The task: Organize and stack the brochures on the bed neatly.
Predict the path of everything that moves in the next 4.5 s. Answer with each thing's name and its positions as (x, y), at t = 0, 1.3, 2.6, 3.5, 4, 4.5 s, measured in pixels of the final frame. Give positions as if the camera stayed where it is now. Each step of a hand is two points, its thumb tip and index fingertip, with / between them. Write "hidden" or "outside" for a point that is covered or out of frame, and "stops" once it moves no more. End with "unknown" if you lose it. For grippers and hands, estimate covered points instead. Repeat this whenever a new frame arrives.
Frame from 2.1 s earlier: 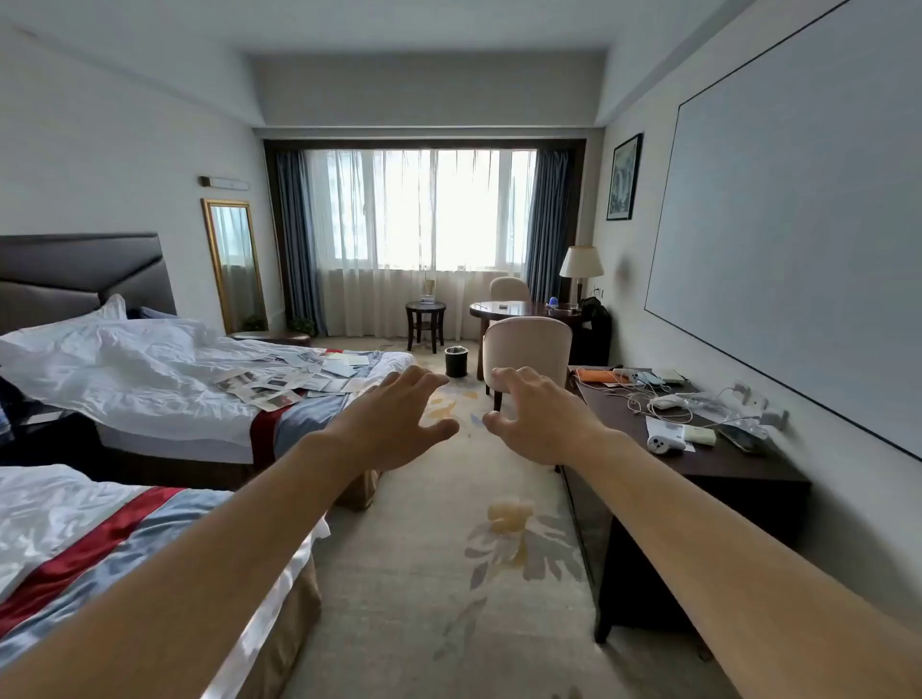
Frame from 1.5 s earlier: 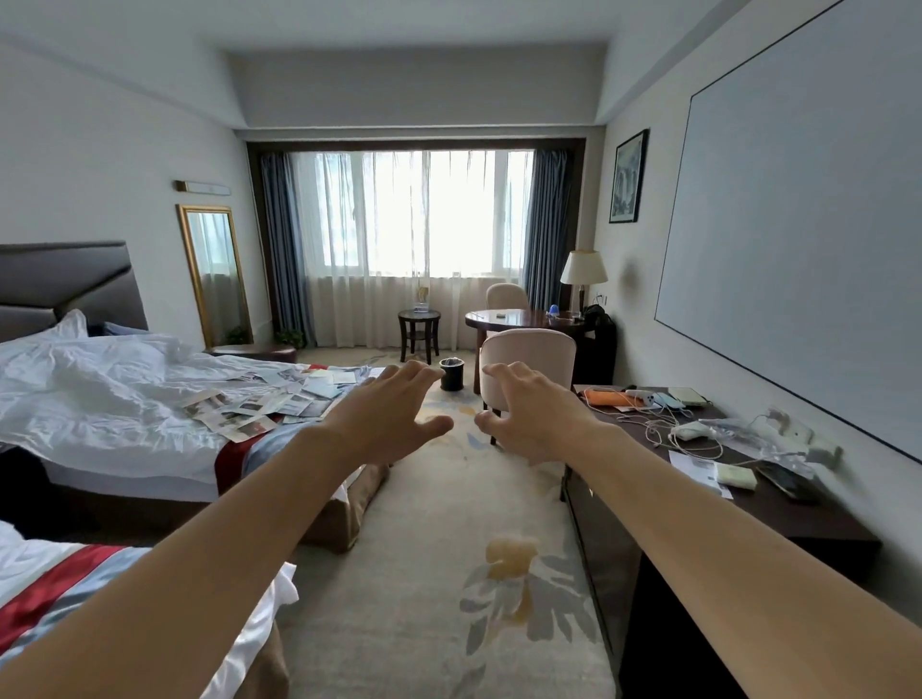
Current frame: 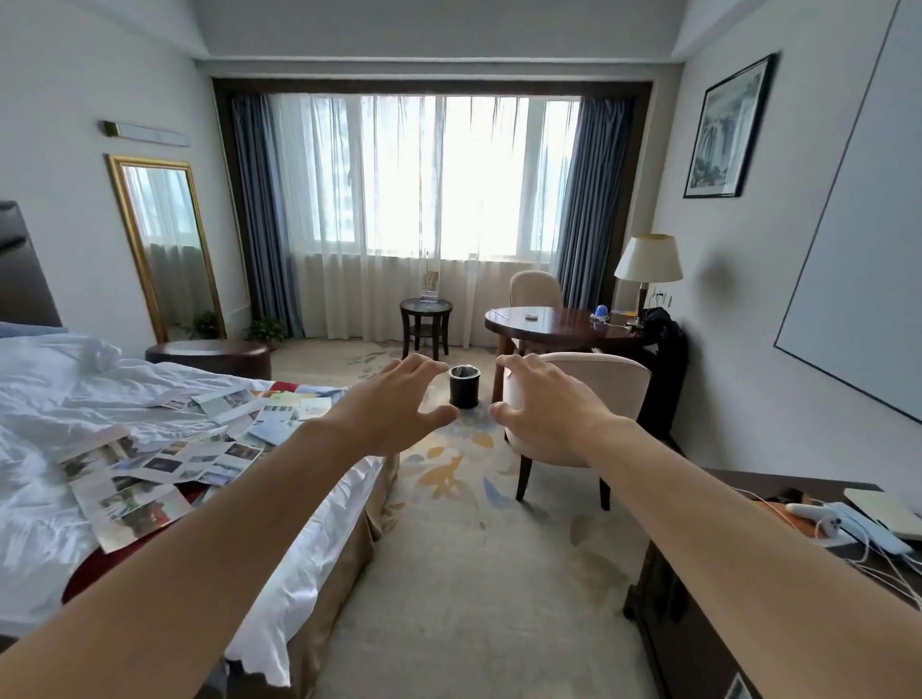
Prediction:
left hand: (456, 408)/(448, 359) (438, 292)/(432, 277) (270, 324)/(253, 321) (268, 416)/(252, 420) (301, 425)/(269, 428) (298, 430)/(268, 425)
right hand: (491, 400)/(499, 353) (445, 300)/(447, 283) (280, 332)/(268, 324) (277, 417)/(269, 416) (299, 419)/(295, 420) (315, 414)/(332, 407)

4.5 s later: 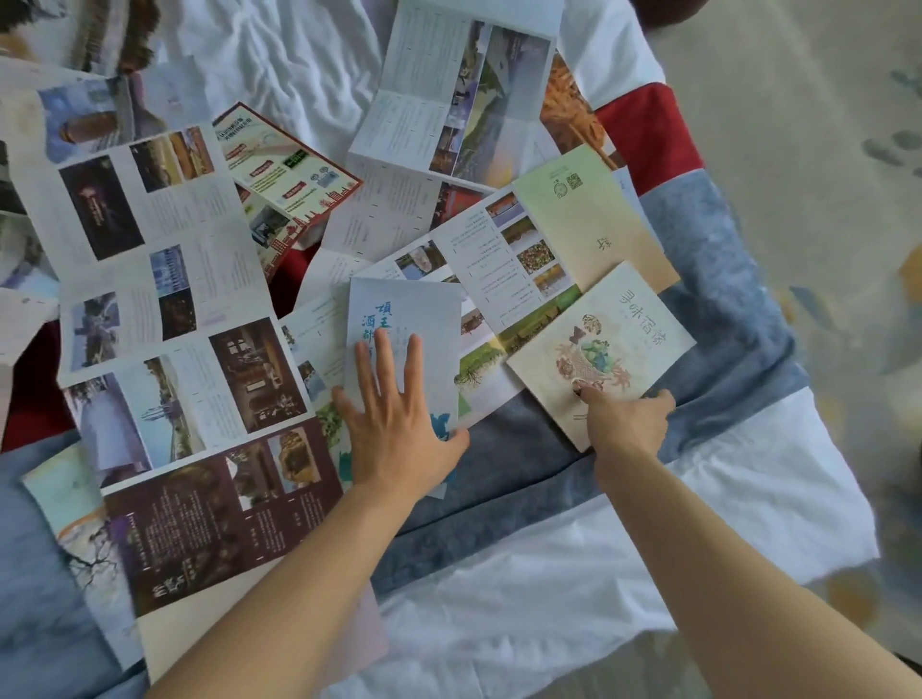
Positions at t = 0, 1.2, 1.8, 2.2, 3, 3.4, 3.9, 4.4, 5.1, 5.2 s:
blue brochure with teal skyline: (405, 378) (387, 376) (412, 401) (420, 402) (471, 403) (560, 432) (610, 490) (598, 486) (597, 480) (595, 478)
cream brochure with food illustration: (601, 356) (494, 393) (482, 412) (481, 407) (519, 401) (604, 421) (655, 473) (640, 465) hidden hidden
left hand: (466, 427)/(406, 335) (442, 424)/(380, 323) (474, 444)/(410, 348) (418, 419)/(355, 361) (420, 458)/(439, 386) (522, 487)/(523, 428) (592, 545)/(584, 494) (618, 529)/(581, 441) (608, 524)/(575, 435) (606, 523)/(574, 434)
right hand: (584, 385)/(656, 396) (511, 444)/(510, 403) (477, 451)/(473, 422) (485, 434)/(478, 412) (507, 452)/(539, 360) (602, 477)/(602, 393) (662, 522)/(643, 448) (605, 519)/(602, 434) (607, 481)/(582, 401) (604, 478)/(579, 402)

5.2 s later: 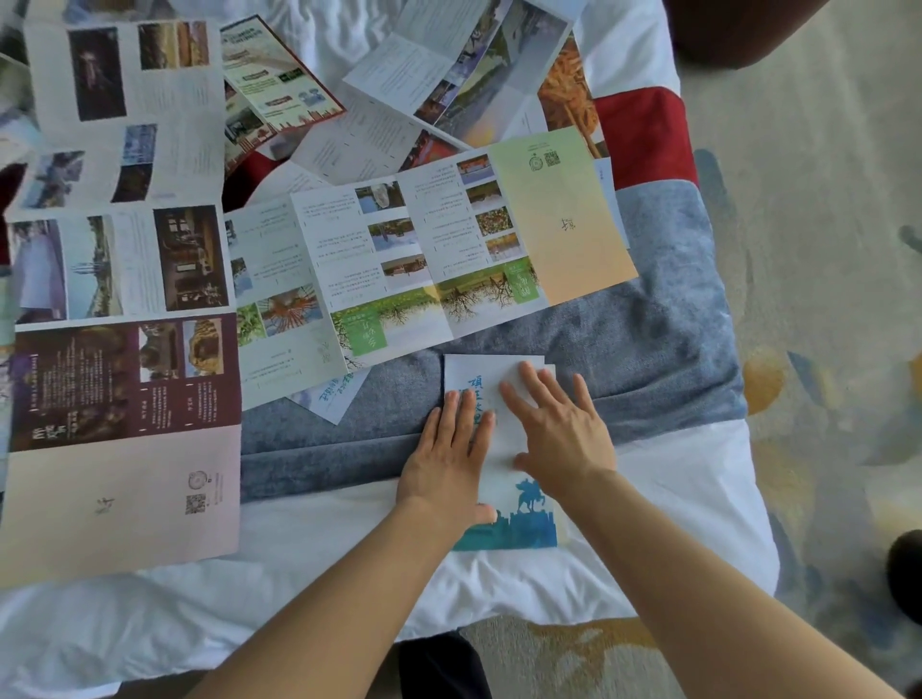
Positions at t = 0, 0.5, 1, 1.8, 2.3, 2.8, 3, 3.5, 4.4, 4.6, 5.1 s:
green and orange brochure with blossom cover: (422, 259) (422, 259) (422, 259) (407, 218) (408, 213) (417, 228) (417, 239) (418, 255) (404, 263) (406, 260) (353, 269)
left hand: (498, 499)/(487, 401) (469, 463)/(474, 394) (373, 389)/(377, 353) (395, 371)/(380, 299) (397, 359)/(364, 289) (396, 370)/(385, 326) (407, 372)/(409, 326) (411, 383)/(398, 318) (477, 364)/(470, 276) (471, 367)/(454, 287) (380, 365)/(328, 301)
right hand: (508, 454)/(502, 373) (483, 417)/(469, 355) (401, 353)/(391, 294) (415, 295)/(446, 249) (482, 276)/(511, 265) (488, 279)/(485, 280) (484, 285)/(479, 284) (547, 272)/(536, 285) (529, 300)/(521, 300) (534, 286)/(597, 252) (403, 282)/(427, 243)

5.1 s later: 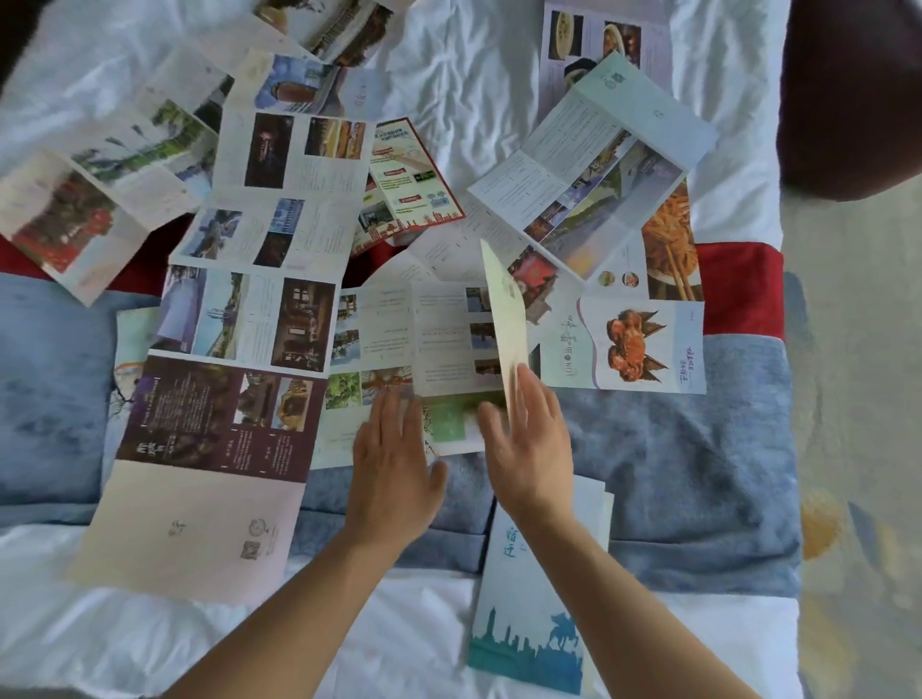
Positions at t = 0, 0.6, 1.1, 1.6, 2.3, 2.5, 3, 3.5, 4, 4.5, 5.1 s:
green and orange brochure with blossom cover: (439, 360) (420, 359) (425, 346) (427, 350) (420, 366) (419, 382) (411, 384) (443, 374) (461, 379) (465, 396) (482, 389)
left hand: (446, 459)/(413, 390) (400, 443)/(380, 381) (413, 447)/(395, 391) (396, 454)/(395, 389) (415, 482)/(413, 403) (415, 482)/(409, 406) (394, 478)/(354, 412) (423, 470)/(378, 402) (404, 439)/(358, 392) (366, 432)/(358, 397) (442, 415)/(427, 394)
right hand: (490, 403)/(517, 365) (452, 447)/(463, 387) (478, 412)/(479, 367) (500, 419)/(505, 369) (517, 402)/(526, 350) (503, 427)/(500, 370) (462, 467)/(443, 413) (517, 445)/(514, 393) (552, 418)/(571, 381) (570, 427)/(565, 399) (553, 435)/(539, 402)

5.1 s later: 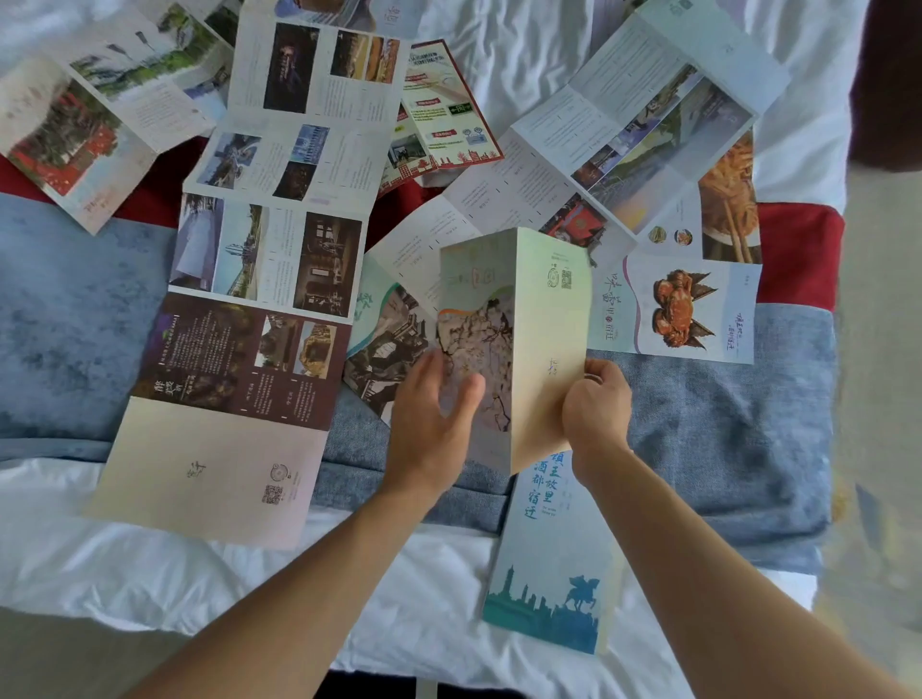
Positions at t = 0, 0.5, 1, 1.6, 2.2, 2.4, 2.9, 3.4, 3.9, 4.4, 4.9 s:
green and orange brochure with blossom cover: (516, 346) (536, 321) (549, 356) (502, 332) (509, 389) (532, 415) (565, 469) (576, 567) (563, 548) stops
left hand: (477, 370)/(456, 348) (476, 378)/(492, 351) (451, 385)/(503, 355) (461, 345)/(432, 326) (457, 394)/(453, 338) (481, 422)/(487, 362) (514, 466)/(534, 412) (526, 550)/(552, 502) (516, 549)/(532, 490) (538, 570)/(563, 512) (537, 584)/(560, 506)
right hand: (586, 399)/(573, 364) (579, 330)/(548, 335) (602, 324)/(556, 329) (553, 376)/(539, 349) (549, 391)/(574, 336) (571, 422)/(592, 359) (606, 479)/(629, 420) (616, 571)/(649, 512) (601, 554)/(607, 506) (565, 567)/(577, 513) (574, 527)/(584, 492)

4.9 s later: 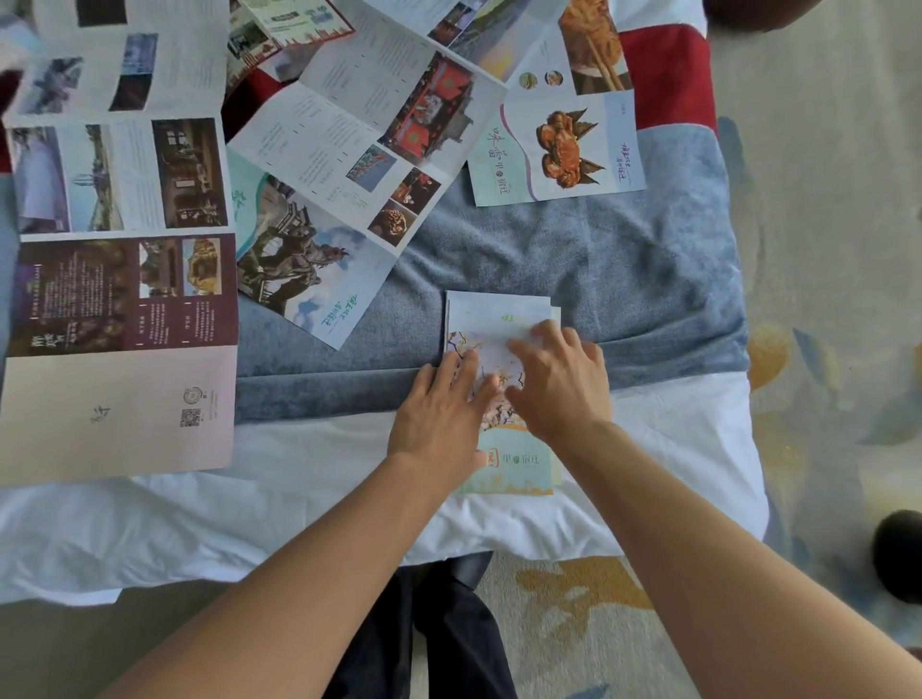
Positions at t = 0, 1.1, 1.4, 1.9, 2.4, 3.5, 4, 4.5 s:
pale teal brochure with statue cover: (396, 94) (396, 94) (396, 94) (400, 52) (422, 76) (409, 106) (416, 92) (412, 113)
left hand: (490, 445)/(494, 365) (392, 276)/(385, 228) (384, 268)/(371, 214) (357, 271)/(362, 207) (363, 216)/(382, 208) (393, 212)/(396, 167) (369, 215)/(349, 127) (366, 212)/(312, 139)
right hand: (512, 381)/(515, 347) (436, 242)/(427, 199) (413, 244)/(390, 196) (396, 230)/(396, 213) (466, 200)/(455, 202) (458, 203)/(446, 192) (464, 193)/(474, 133) (467, 201)/(481, 149)

